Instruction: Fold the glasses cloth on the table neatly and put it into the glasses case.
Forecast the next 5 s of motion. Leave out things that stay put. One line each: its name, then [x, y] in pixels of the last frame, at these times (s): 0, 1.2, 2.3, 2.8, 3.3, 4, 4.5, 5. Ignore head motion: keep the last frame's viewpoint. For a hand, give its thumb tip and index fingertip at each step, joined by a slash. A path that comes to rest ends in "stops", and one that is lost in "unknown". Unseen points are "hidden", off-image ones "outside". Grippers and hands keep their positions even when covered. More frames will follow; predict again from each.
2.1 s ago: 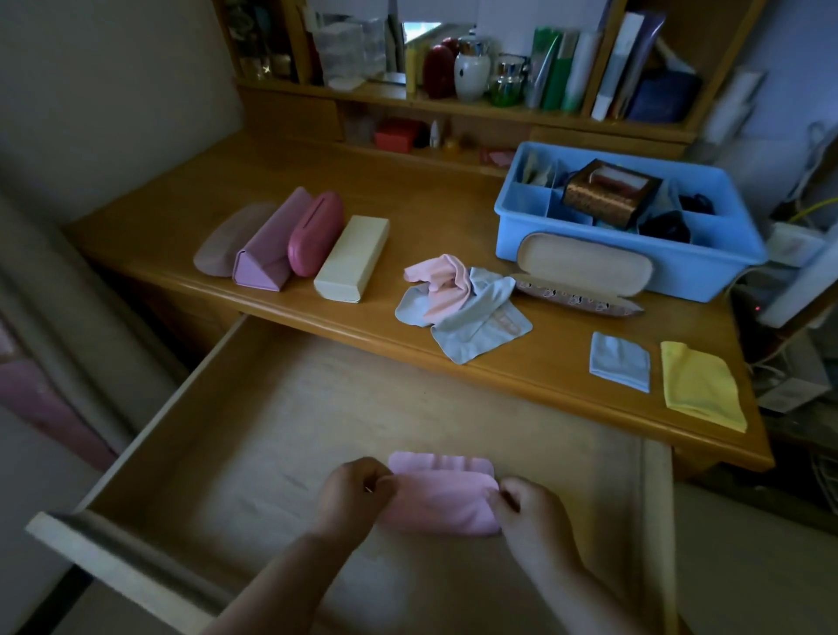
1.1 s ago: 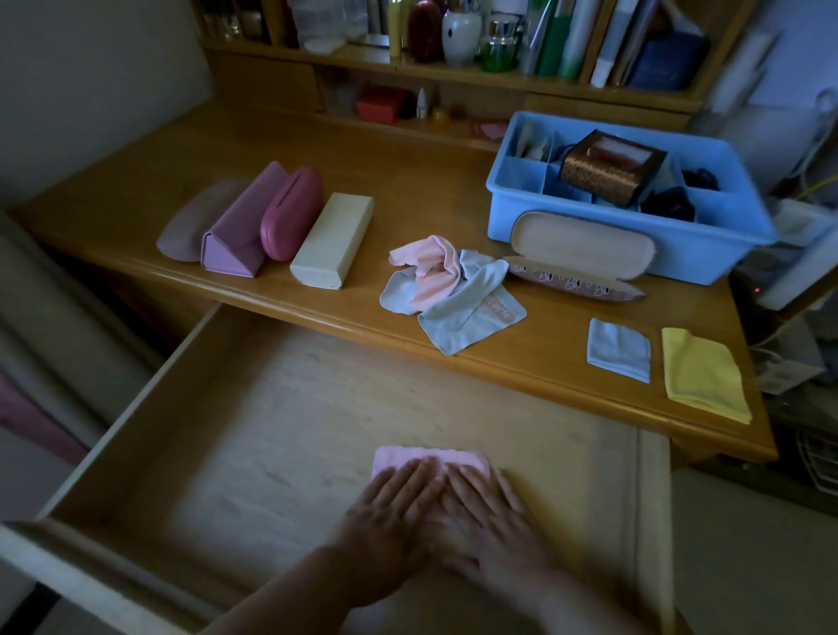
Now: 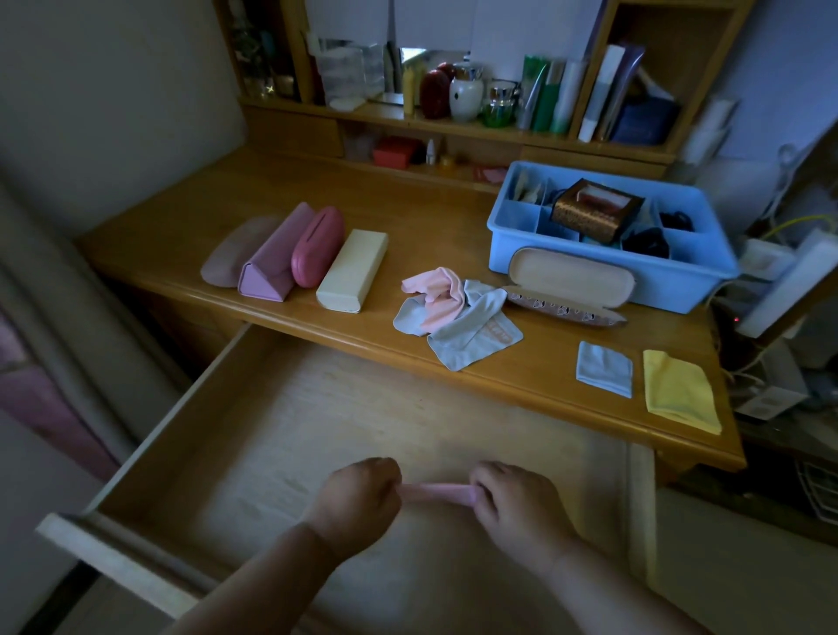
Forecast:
plain pink glasses cloth: [437, 494] [446, 480] [581, 468] [697, 383] [679, 384] stops
pink glasses cloth with printed text: [436, 295] [436, 295] [436, 295] [436, 295] [436, 295] [438, 289] [432, 266] [450, 295]
left hand: [395, 478]/[397, 485] [473, 504]/[488, 493] [558, 521]/[563, 517] [668, 406]/[677, 407] [658, 398]/[670, 394] [440, 308]/[433, 309] [416, 252]/[416, 267] [443, 281]/[459, 294]
right hand: [473, 496]/[478, 496] [459, 472]/[459, 504] [611, 508]/[626, 511] [724, 426]/[736, 427] [713, 425]/[700, 422] [467, 356]/[461, 325] [462, 361]/[460, 323] [458, 292]/[465, 261]

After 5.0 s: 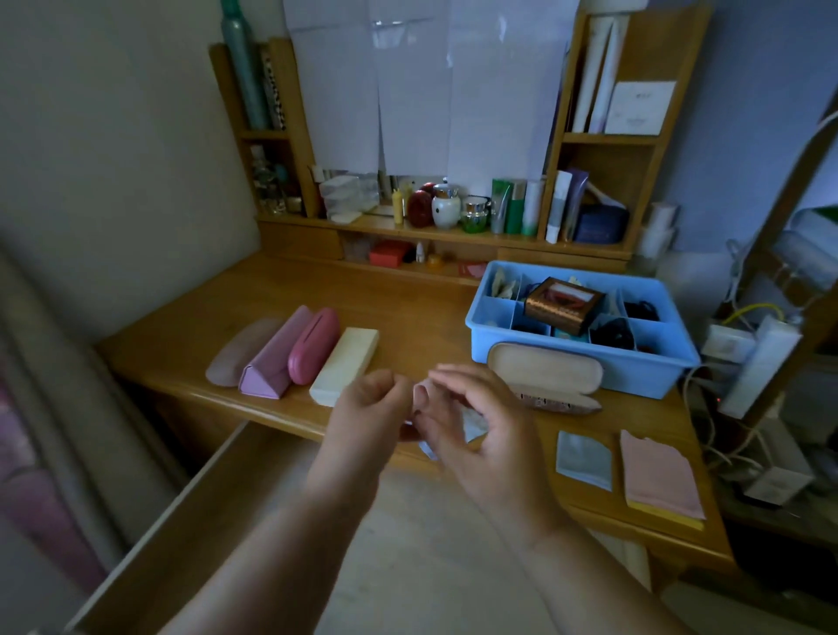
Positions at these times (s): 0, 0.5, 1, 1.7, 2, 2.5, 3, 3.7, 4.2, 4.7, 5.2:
pink glasses cloth with printed text: [420, 401] [409, 577] [382, 595] [380, 583] [351, 579] [381, 579] [408, 587] [419, 597] [420, 598] [415, 581] [393, 580]
left hand: [413, 388]/[427, 401] [409, 469]/[413, 488] [405, 494]/[389, 517] [378, 487]/[362, 504] [362, 507]/[348, 516] [318, 530]/[311, 533] [348, 633]/[346, 633] [374, 567]/[369, 572] [377, 553]/[372, 549] [358, 563]/[373, 542] [326, 546]/[348, 560]
right hand: [420, 403]/[429, 373] [420, 485]/[398, 472] [388, 546]/[374, 524] [448, 541]/[427, 555] [384, 580]/[399, 492] [435, 537]/[433, 549] outside [461, 572]/[466, 581] [458, 557]/[459, 544] [468, 569]/[461, 575] [444, 557]/[441, 564]

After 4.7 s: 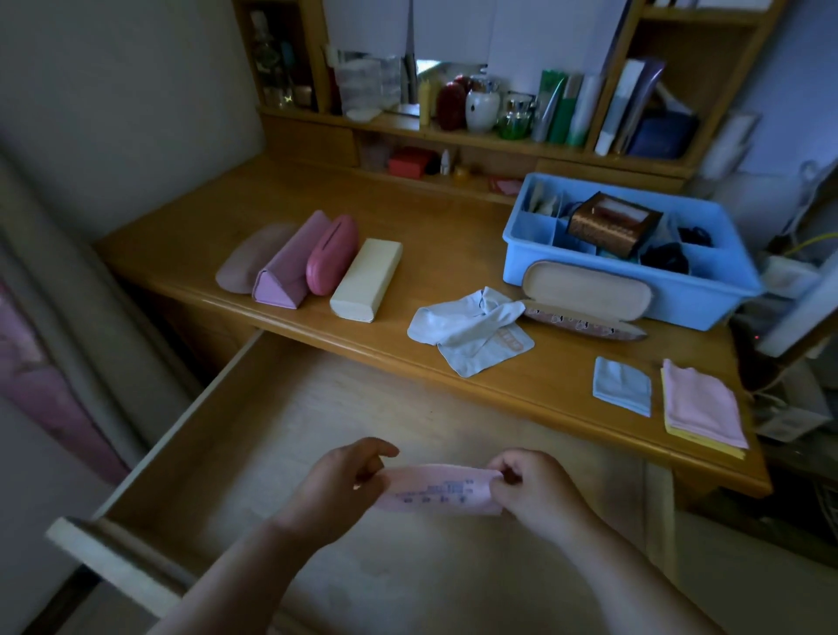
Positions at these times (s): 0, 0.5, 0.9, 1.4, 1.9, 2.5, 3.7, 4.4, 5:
pink glasses cloth with printed text: [440, 490] [426, 486] [439, 506] [456, 485] [457, 485] [514, 474] [705, 400] stops
pale blue glasses cloth: [463, 319] [463, 319] [463, 319] [463, 319] [463, 319] [463, 319] [463, 319] [481, 305] [474, 317]
left hand: [384, 470]/[399, 452] [356, 452]/[379, 466] [380, 468]/[367, 503] [450, 478]/[448, 502] [454, 474]/[466, 494] [478, 497]/[480, 455] [700, 390]/[694, 369] [453, 318]/[452, 323] [442, 313]/[434, 297]
right hand: [492, 482]/[486, 486] [479, 469]/[478, 475] [484, 481]/[476, 488] [458, 482]/[454, 502] [456, 467]/[447, 498] [529, 445]/[514, 436] [711, 379]/[736, 360] [488, 370]/[482, 346] [492, 364]/[486, 351]

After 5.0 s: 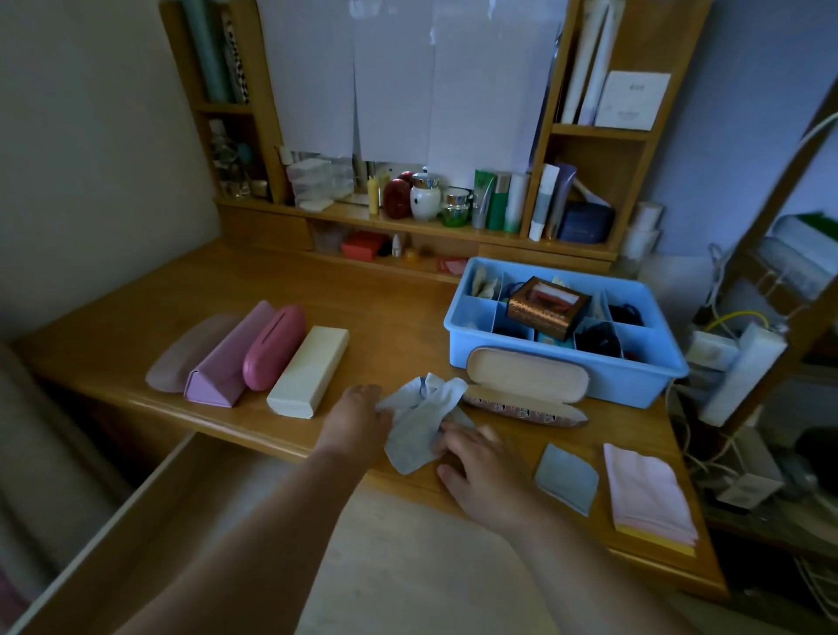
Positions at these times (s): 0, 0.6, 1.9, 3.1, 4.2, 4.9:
pale blue glasses cloth: [419, 406] [357, 380] outside [373, 623] [365, 616] outside
left hand: [385, 405]/[379, 386] [349, 380]/[342, 391] outside/[305, 627] [313, 610]/[313, 621] [298, 606]/[293, 613] outside/[370, 621]
right hand: [435, 461]/[429, 446] [419, 401]/[427, 385] outside/[367, 604] [433, 618]/outside [439, 604]/[425, 601] [394, 622]/outside

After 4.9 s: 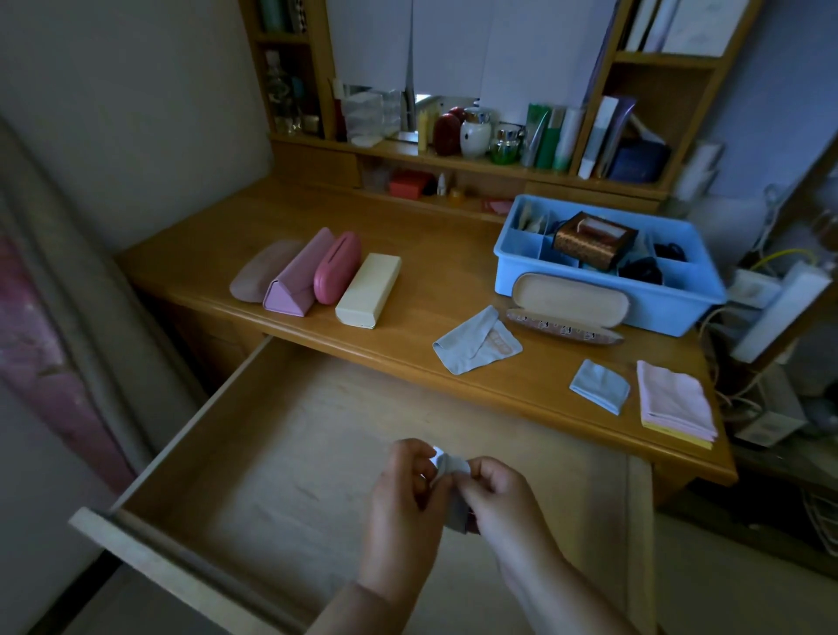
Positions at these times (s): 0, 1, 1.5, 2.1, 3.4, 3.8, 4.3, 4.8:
pale blue glasses cloth: [452, 484] [525, 468] [664, 443] [703, 376] [677, 393] stops
left hand: [443, 483]/[437, 465] [502, 479]/[504, 480] [635, 451]/[637, 390] [676, 388]/[692, 388] [471, 350]/[467, 341] [467, 340]/[460, 342] [455, 323]/[454, 330] [473, 410]/[472, 372]
right hand: [451, 477]/[446, 490] [547, 448]/[533, 448] [685, 428]/[672, 438] [708, 364]/[699, 345] [499, 364]/[488, 346] [485, 355]/[480, 345] [484, 357]/[481, 354] [482, 387]/[484, 351]

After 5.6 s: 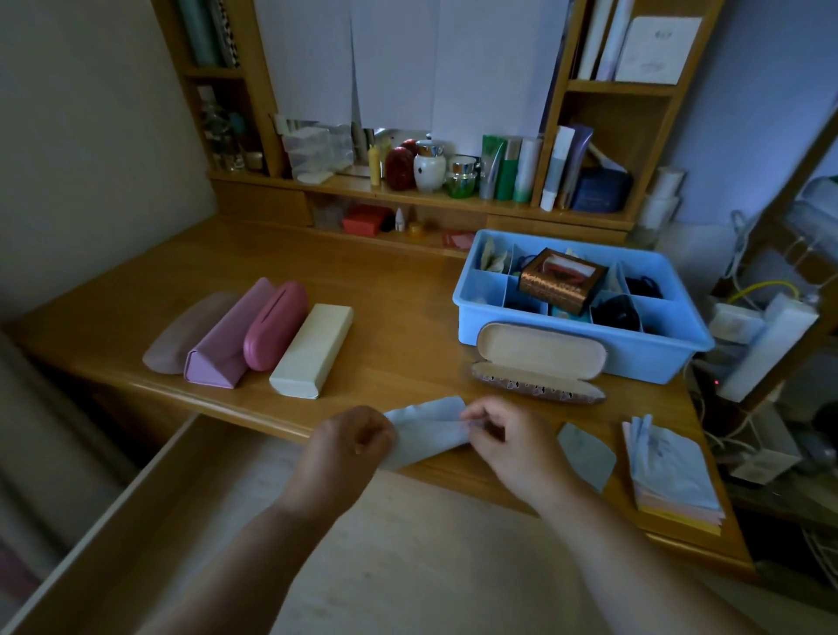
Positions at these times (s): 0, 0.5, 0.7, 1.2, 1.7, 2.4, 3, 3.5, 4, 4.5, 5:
gray-blue glasses cloth with orange logo: [426, 431] [424, 423] [423, 424] [423, 481] outside outside outside outside [590, 463] [518, 570] outside
small blue glasses cloth: [587, 456] [587, 456] [587, 456] [587, 456] [587, 456] [587, 456] [587, 456] [587, 456] [579, 453] [551, 502] [493, 583]
left hand: [387, 432]/[392, 439] [386, 400]/[385, 403] [380, 407]/[379, 399] [398, 455]/[399, 443] [431, 595]/[442, 597] [373, 618]/outside [462, 614]/[437, 582] [536, 566]/[546, 574] [529, 446]/[547, 442] [472, 525]/[472, 527] [464, 605]/[467, 608]
right hand: [463, 424]/[454, 418] [455, 402]/[457, 372] [457, 400]/[456, 374] [447, 478]/[428, 472] [451, 573]/[446, 580] [505, 588]/outside [494, 624]/[535, 621] [580, 603]/[594, 610] [565, 501]/[576, 460] [547, 498]/[548, 501] [483, 608]/[452, 596]

